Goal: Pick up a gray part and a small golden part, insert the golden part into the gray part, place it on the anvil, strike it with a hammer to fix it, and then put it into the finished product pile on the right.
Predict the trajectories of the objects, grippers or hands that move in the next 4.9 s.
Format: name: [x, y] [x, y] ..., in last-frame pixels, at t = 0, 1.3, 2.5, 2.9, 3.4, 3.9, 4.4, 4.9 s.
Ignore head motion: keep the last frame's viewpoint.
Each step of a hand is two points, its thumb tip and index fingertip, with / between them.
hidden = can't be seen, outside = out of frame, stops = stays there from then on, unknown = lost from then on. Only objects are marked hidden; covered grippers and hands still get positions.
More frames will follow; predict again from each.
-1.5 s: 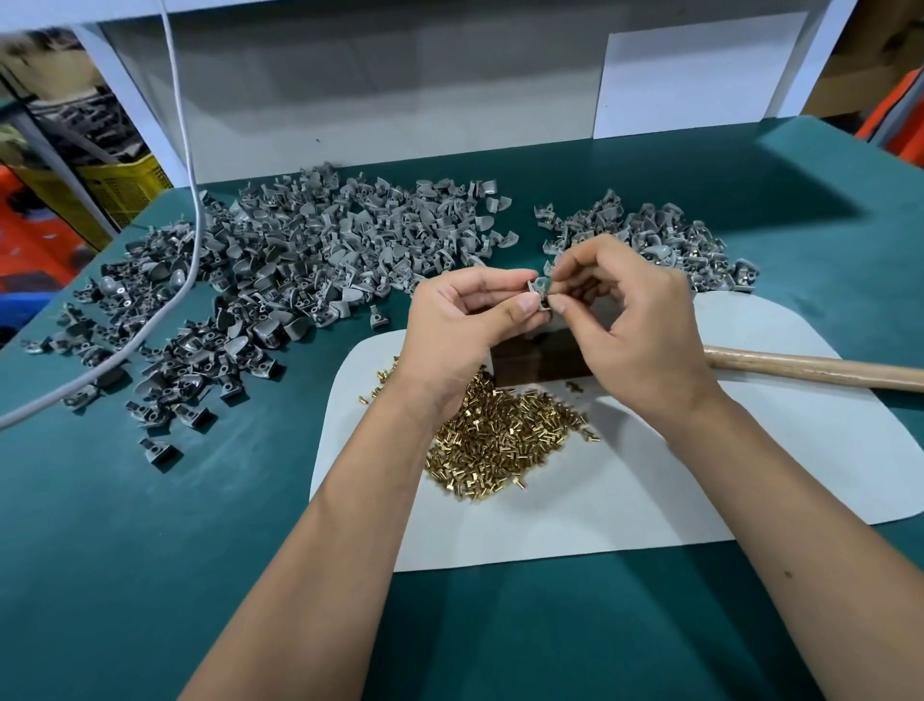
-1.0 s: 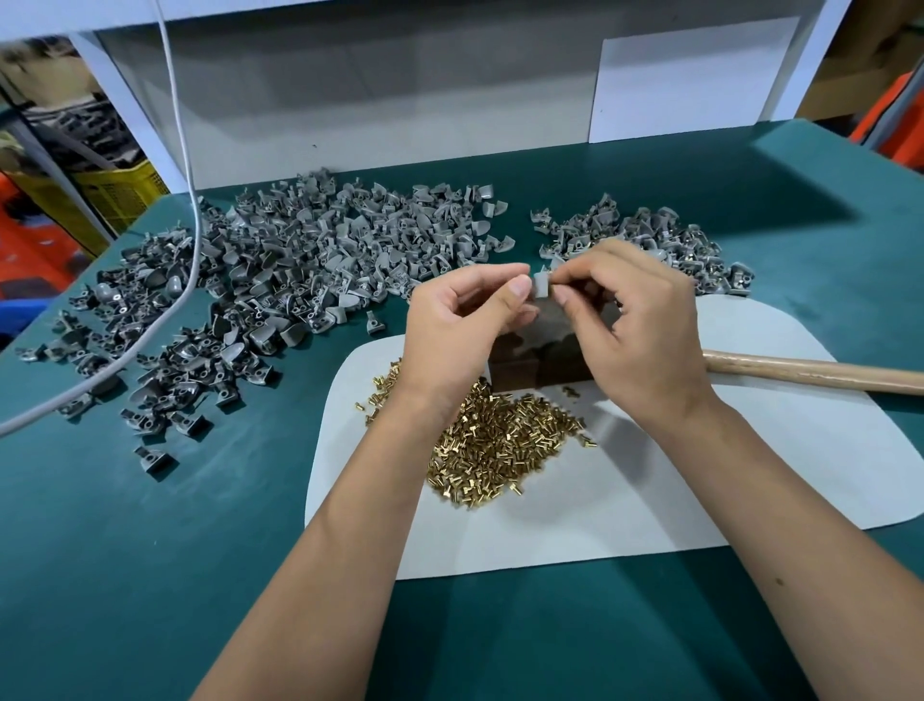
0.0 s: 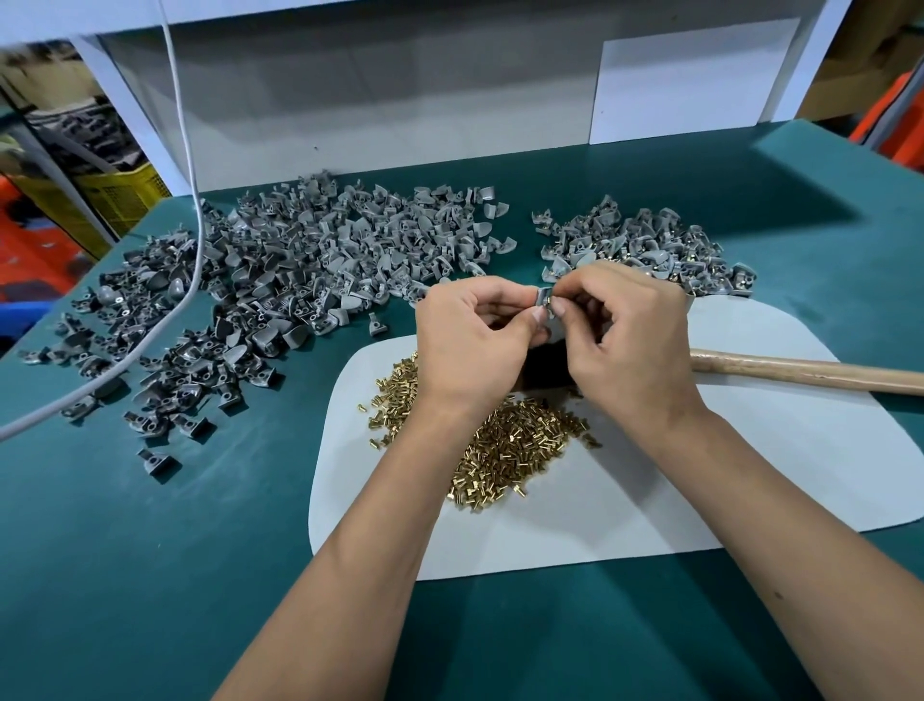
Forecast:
wooden-handled hammer: [758, 367] [659, 354] [582, 273] [586, 265] [578, 269] [598, 217] [647, 264] [655, 368]
small gray plastic part: [544, 301] [554, 324] stops
left hand: [539, 320]/[549, 302] [549, 323]/[541, 307] [531, 331]/[536, 324] [532, 332]/[537, 324] [533, 330]/[538, 322] [533, 330]/[538, 324] [536, 322]/[545, 328] [538, 324]/[546, 333]
right hand: [568, 302]/[563, 306] [673, 362]/[680, 360] [570, 290]/[597, 315] [580, 273]/[620, 304] [576, 272]/[591, 293] [587, 237]/[613, 263] [634, 283]/[661, 303] [668, 371]/[664, 361]

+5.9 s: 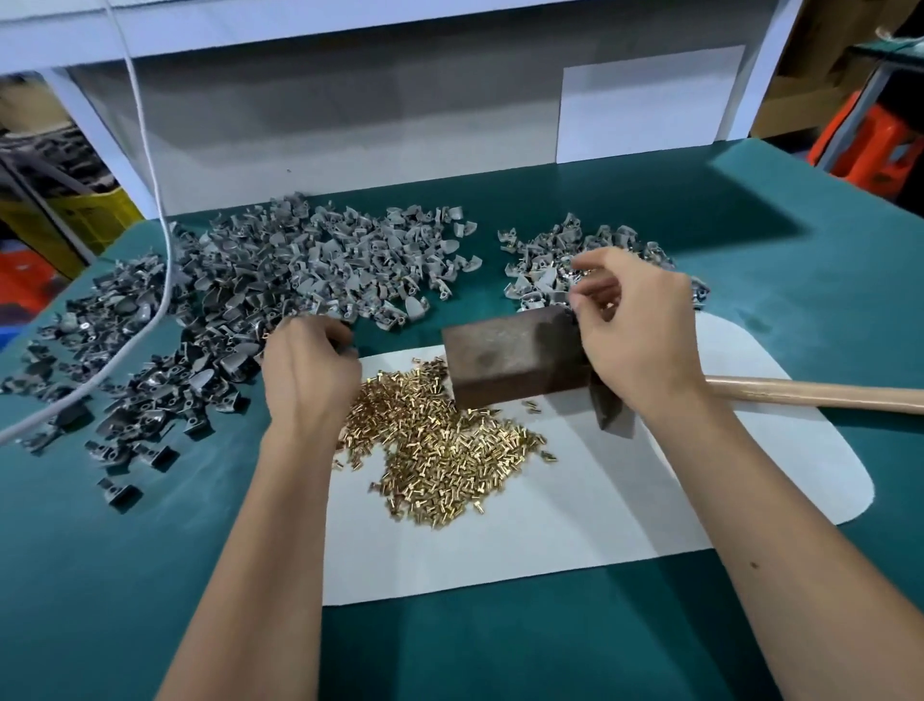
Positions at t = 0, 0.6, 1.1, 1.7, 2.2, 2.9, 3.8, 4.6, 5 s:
small gray plastic part: hidden [310, 318] [353, 288] [490, 329] [491, 334] [504, 340] [490, 334] [493, 343] [500, 337]
left hand: [333, 353]/[352, 337] [330, 335]/[309, 316] [365, 293]/[351, 280] [507, 356]/[495, 303] [512, 357]/[491, 321] [520, 364]/[502, 318] [518, 352]/[477, 312] [516, 359]/[474, 327] [528, 352]/[475, 328]
right hand: [578, 294]/[570, 259] [318, 457]/[321, 452] [371, 393]/[377, 389] [510, 328]/[507, 297] [506, 342]/[515, 315] [528, 346]/[530, 312] [510, 333]/[500, 321] [512, 347]/[506, 349] [511, 340]/[507, 342]

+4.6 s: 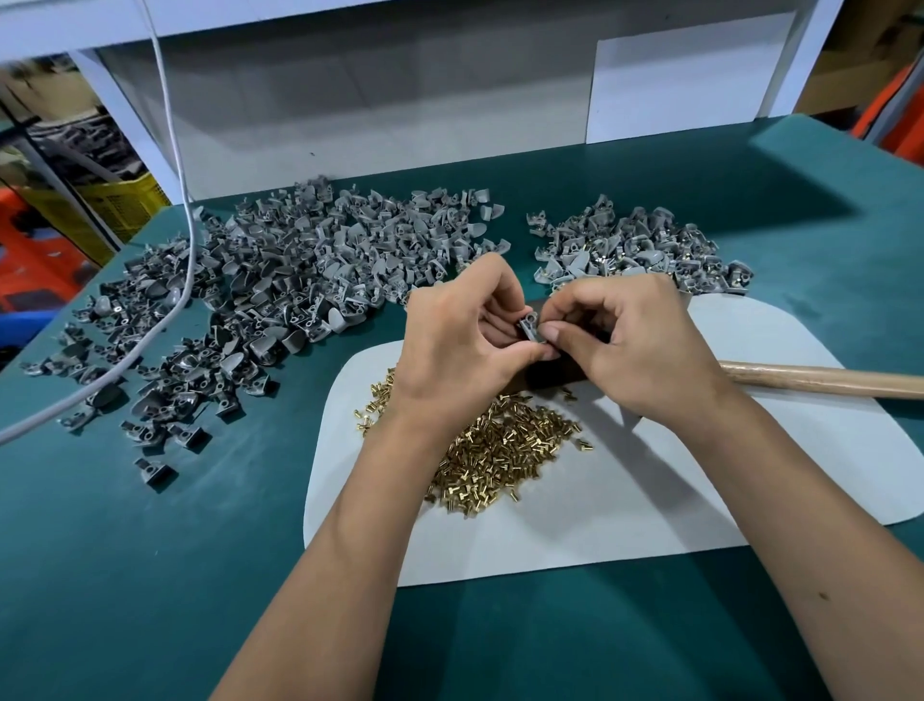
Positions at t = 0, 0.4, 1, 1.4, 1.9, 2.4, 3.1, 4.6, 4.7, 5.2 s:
wooden-handled hammer: [772, 376] [772, 376] [772, 376] [772, 376] [772, 376] [772, 376] [772, 376] [644, 365] [651, 365] [589, 248]
small gray plastic part: [528, 328] [536, 322] [545, 334] [536, 308] [549, 295] [548, 299] [546, 297] [546, 330] stops
left hand: [552, 345]/[510, 311] [565, 338]/[511, 312] [571, 350]/[521, 327] [567, 327]/[514, 304] [542, 293]/[527, 293] [536, 316]/[537, 304] [540, 315]/[541, 302] [529, 331]/[532, 318] [531, 332]/[531, 326] [535, 334]/[532, 331]
right hand: [547, 332]/[542, 334] [547, 325]/[544, 326] [555, 334]/[557, 340] [560, 309]/[547, 310] [566, 298]/[560, 298] [564, 299]/[556, 302] [562, 295]/[553, 298] [663, 382]/[673, 370] [669, 374]/[679, 370] [588, 260]/[607, 284]

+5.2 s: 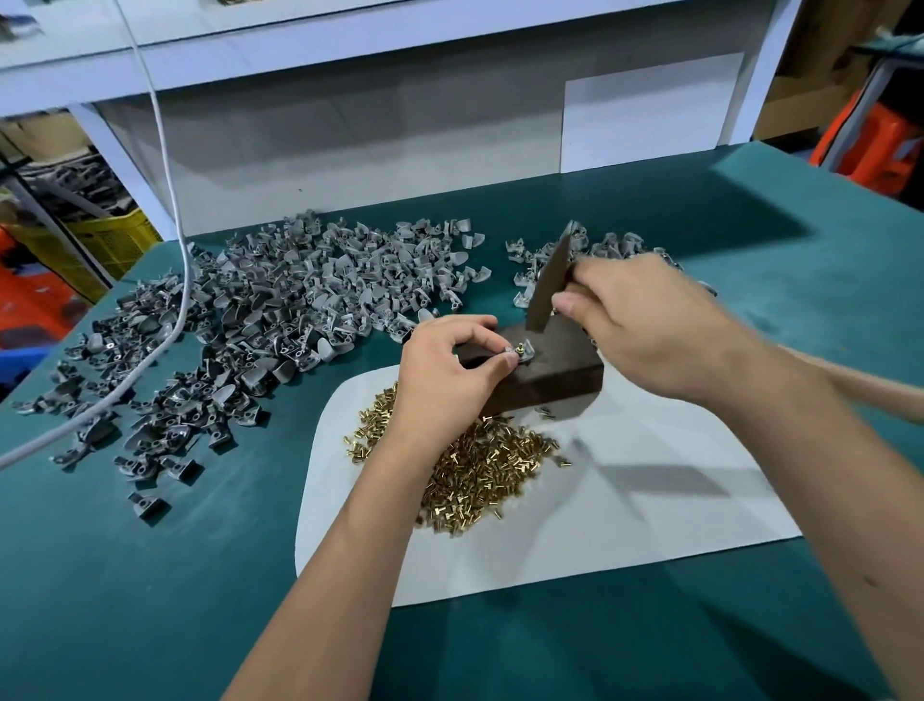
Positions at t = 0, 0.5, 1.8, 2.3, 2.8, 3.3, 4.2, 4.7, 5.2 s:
wooden-handled hammer: [549, 283] [541, 276] [531, 308] [529, 309] [614, 386] [635, 390] stops
left hand: [513, 358]/[511, 355] [511, 359]/[512, 353] [511, 358]/[510, 353] [509, 360]/[510, 355] [504, 355]/[512, 356] [506, 352]/[515, 355] [264, 364]/[266, 354] [185, 419]/[126, 420] [242, 313]/[233, 329]
right hand: [556, 288]/[575, 310] [546, 288]/[555, 303] [539, 315]/[555, 326] [538, 310]/[552, 321] [634, 393]/[641, 386] [522, 362]/[508, 332] [349, 457]/[342, 448] [340, 450]/[342, 441] [280, 433]/[289, 405]

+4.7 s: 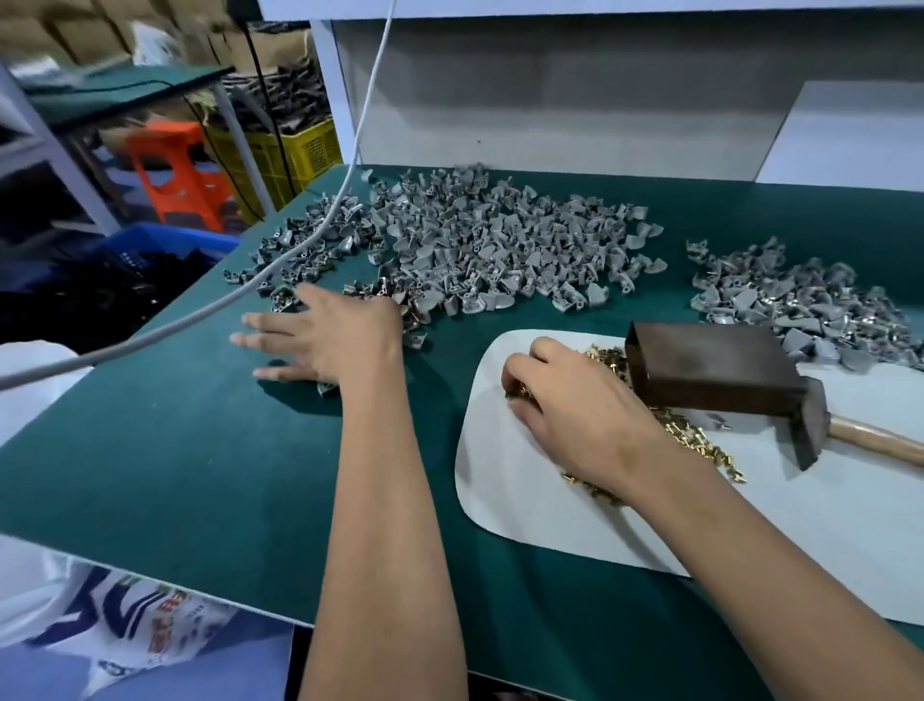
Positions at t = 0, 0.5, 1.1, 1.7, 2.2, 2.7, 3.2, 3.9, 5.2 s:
small gray plastic part: hidden hidden hidden hidden hidden hidden hidden [550, 265] [670, 287]
heap of gray plastic parts: [448, 253] [459, 246] [469, 243] [481, 242] [495, 238] [504, 247] [516, 242] [491, 244] [491, 244]
left hand: [366, 322]/[319, 309] [445, 241]/[423, 254] [369, 226]/[364, 245] [302, 233]/[252, 231] [395, 201]/[399, 226] [352, 197]/[338, 194] [442, 172]/[451, 186] [548, 280]/[549, 282] [670, 275]/[663, 259]
right hand: [511, 390]/[511, 384] [461, 359]/[470, 336] [398, 356]/[389, 322] [428, 314]/[400, 283] [442, 281]/[431, 254] [417, 270]/[420, 226] [445, 273]/[436, 260] [560, 285]/[549, 259] [725, 323]/[735, 306]

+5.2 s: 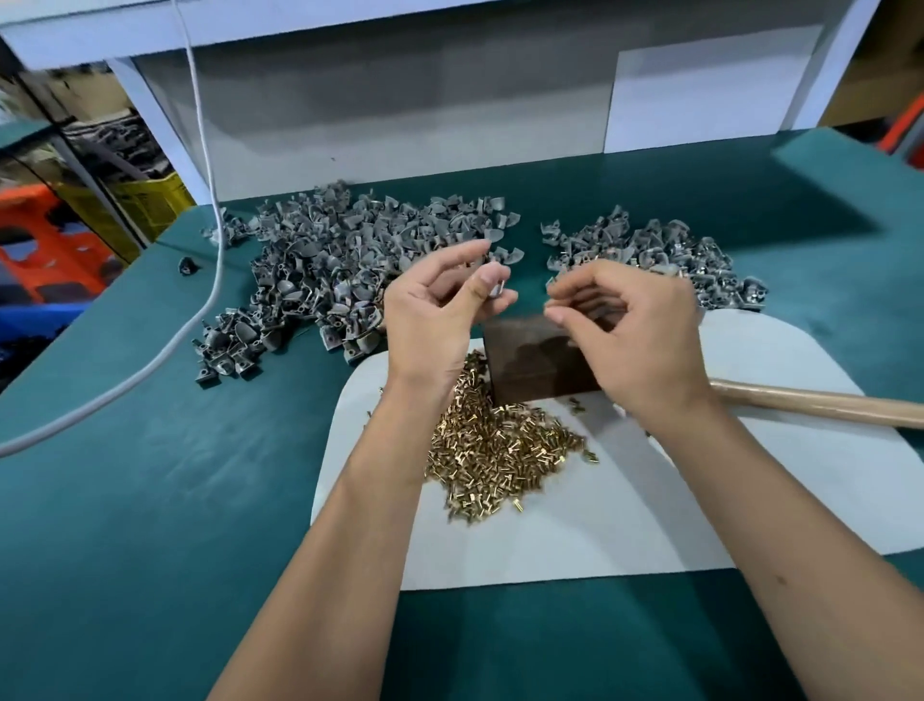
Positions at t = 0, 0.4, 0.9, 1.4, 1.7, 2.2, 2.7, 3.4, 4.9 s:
wooden-handled hammer: [787, 400] [787, 400] [787, 400] [787, 400] [787, 400] [787, 400] [673, 300] [658, 383] [785, 393]
small gray plastic part: [495, 285] [491, 279] [531, 299] [531, 306] [535, 308] [548, 332] [550, 334] [540, 318] [545, 322]
small brass rivet: [550, 304] [586, 291] [540, 307] [539, 317] [545, 318] [544, 330] [547, 332] [537, 317] [549, 328]
left hand: [491, 274]/[483, 258] [491, 299]/[490, 268] [528, 322]/[532, 285] [531, 330]/[529, 294] [537, 334]/[532, 299] [540, 338]/[539, 325] [537, 340]/[535, 332] [531, 330]/[518, 330] [545, 345]/[546, 312]
right hand: [551, 310]/[553, 293] [589, 294]/[592, 278] [548, 305]/[557, 275] [549, 309]/[556, 291] [563, 317]/[557, 315] [623, 335]/[636, 327] [691, 316]/[697, 319] [685, 392]/[686, 378] [562, 316]/[549, 317]

